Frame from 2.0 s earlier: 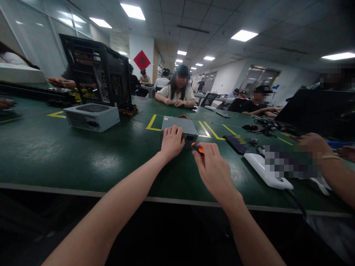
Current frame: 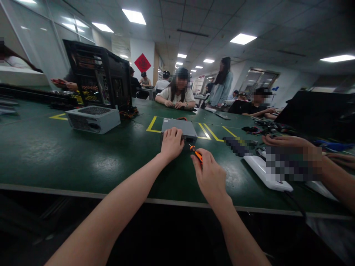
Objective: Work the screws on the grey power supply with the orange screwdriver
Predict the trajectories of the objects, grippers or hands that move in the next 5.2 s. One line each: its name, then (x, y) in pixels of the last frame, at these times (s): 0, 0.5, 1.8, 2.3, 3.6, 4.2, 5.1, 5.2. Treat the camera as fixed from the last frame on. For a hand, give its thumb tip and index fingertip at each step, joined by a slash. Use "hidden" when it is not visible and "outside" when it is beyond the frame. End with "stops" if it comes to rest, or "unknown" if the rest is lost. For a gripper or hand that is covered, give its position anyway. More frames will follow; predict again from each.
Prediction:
orange and black screwdriver: (196, 152) (193, 154) (198, 154) (194, 154) (203, 160) stops
left hand: (183, 140)/(182, 135) (182, 140)/(182, 135) (182, 139)/(182, 135) (182, 140)/(182, 134) (182, 140)/(181, 135) (101, 148)/(108, 145) (167, 150)/(169, 151) (167, 150)/(169, 151)
right hand: (194, 159)/(194, 151) (194, 161)/(193, 153) (196, 159)/(197, 154) (194, 158)/(195, 152) (203, 163)/(205, 159) (203, 165)/(204, 160) (206, 166)/(207, 163) (206, 166)/(206, 163)

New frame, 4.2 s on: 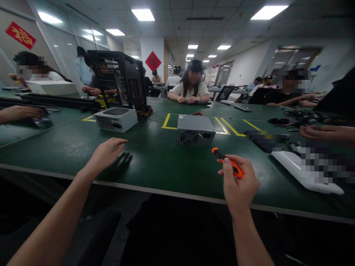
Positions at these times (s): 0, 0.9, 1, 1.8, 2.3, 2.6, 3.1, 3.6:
orange and black screwdriver: (223, 158) (226, 158) (226, 158) (222, 162) (228, 166) (230, 166) (237, 155) (232, 154)
left hand: (126, 145)/(131, 142) (185, 146)/(187, 147) (185, 146)/(186, 147) (192, 138)/(193, 139) (202, 136)/(205, 136) (207, 138)/(209, 139) (206, 145)/(209, 146) (210, 142)/(214, 139)
right hand: (226, 161)/(227, 156) (230, 162)/(230, 158) (230, 162)/(230, 159) (226, 168)/(225, 162) (230, 176)/(232, 168) (233, 174)/(234, 167) (238, 160)/(238, 155) (233, 159)/(234, 155)

